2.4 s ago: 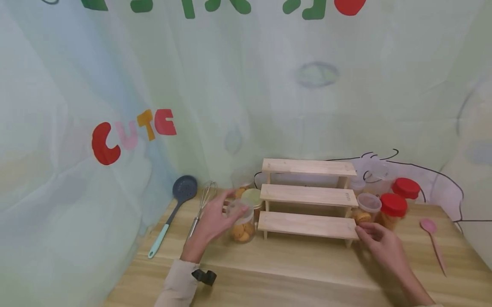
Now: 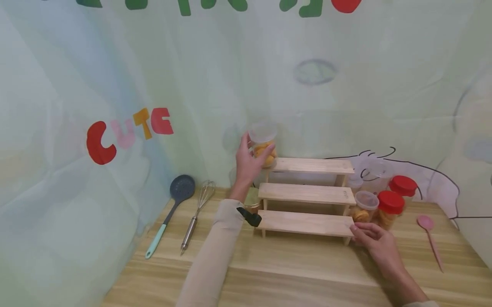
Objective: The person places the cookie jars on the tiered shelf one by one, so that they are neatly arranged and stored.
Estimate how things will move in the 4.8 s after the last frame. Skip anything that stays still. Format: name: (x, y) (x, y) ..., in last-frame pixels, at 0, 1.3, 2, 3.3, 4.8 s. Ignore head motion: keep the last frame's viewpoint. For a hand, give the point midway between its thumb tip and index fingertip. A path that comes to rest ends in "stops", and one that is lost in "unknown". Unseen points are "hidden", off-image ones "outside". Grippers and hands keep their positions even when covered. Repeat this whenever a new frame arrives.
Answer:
gold-lidded glass cookie jar: (252, 201) (252, 201) (252, 201) (249, 202) (259, 180)
left hand: (255, 138) (260, 156) (247, 170) (241, 199) (249, 174)

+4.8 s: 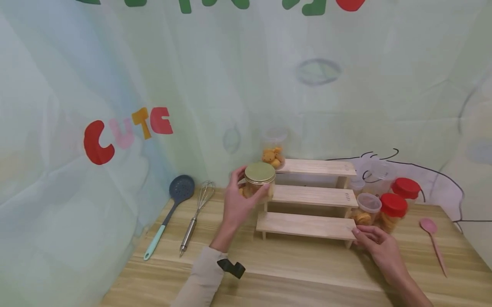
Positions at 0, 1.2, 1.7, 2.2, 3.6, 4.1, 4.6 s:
gold-lidded glass cookie jar: (259, 182) (310, 158) (311, 156) (313, 154) stops
left hand: (249, 175) (299, 153) (296, 162) (296, 160) (293, 164) (246, 174) (226, 180)

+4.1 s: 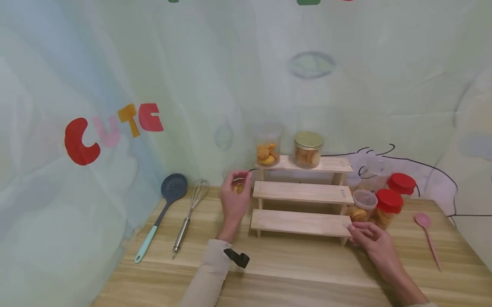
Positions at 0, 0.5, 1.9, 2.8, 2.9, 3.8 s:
wide clear jar of round cookies: (238, 185) (238, 185) (235, 185) (228, 164) (228, 161) (306, 168)
left hand: (240, 173) (220, 178) (227, 189) (222, 165) (222, 163) (295, 174)

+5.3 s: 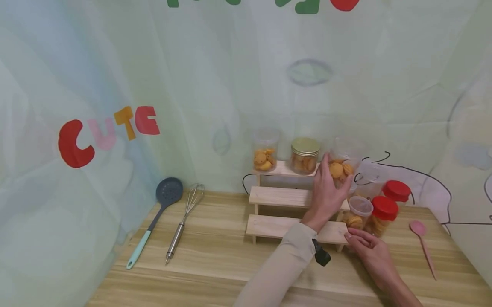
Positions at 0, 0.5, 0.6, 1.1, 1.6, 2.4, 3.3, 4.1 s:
wide clear jar of round cookies: (343, 162) (340, 157) (339, 156) stops
left hand: (328, 164) (323, 163) (323, 163) (320, 164) (318, 165) (311, 171) (261, 204) (238, 216)
right hand: (336, 230) (335, 230) (335, 230) (335, 230) (336, 230) (335, 230) (339, 229) (378, 219)

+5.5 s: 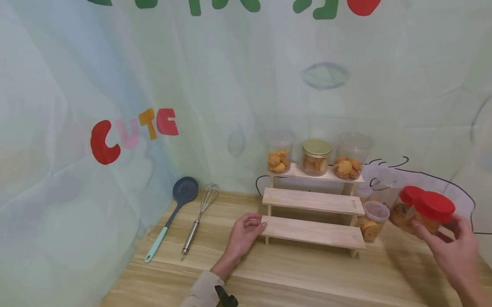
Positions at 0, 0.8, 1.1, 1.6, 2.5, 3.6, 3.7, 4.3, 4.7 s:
slim red-lidded cookie jar: (428, 215) (335, 187) (310, 184) (295, 181) stops
small cookie jar with translucent lid: (373, 221) (373, 221) (373, 221) (373, 221) (373, 221) (372, 220) (372, 220) (376, 217) (380, 208)
right hand: (413, 212) (324, 187) (299, 184) (283, 181) (326, 209) (363, 219) (362, 220) (366, 218) (370, 207)

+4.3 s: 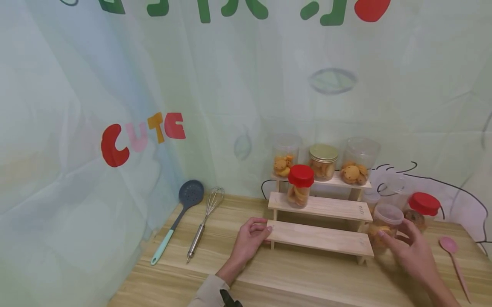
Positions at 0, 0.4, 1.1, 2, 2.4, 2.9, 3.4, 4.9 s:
small cookie jar with translucent lid: (384, 223) (389, 214) (351, 196) (327, 188) stops
right hand: (374, 224) (378, 212) (340, 194) (317, 186) (319, 188) (360, 205) (416, 210) (417, 209)

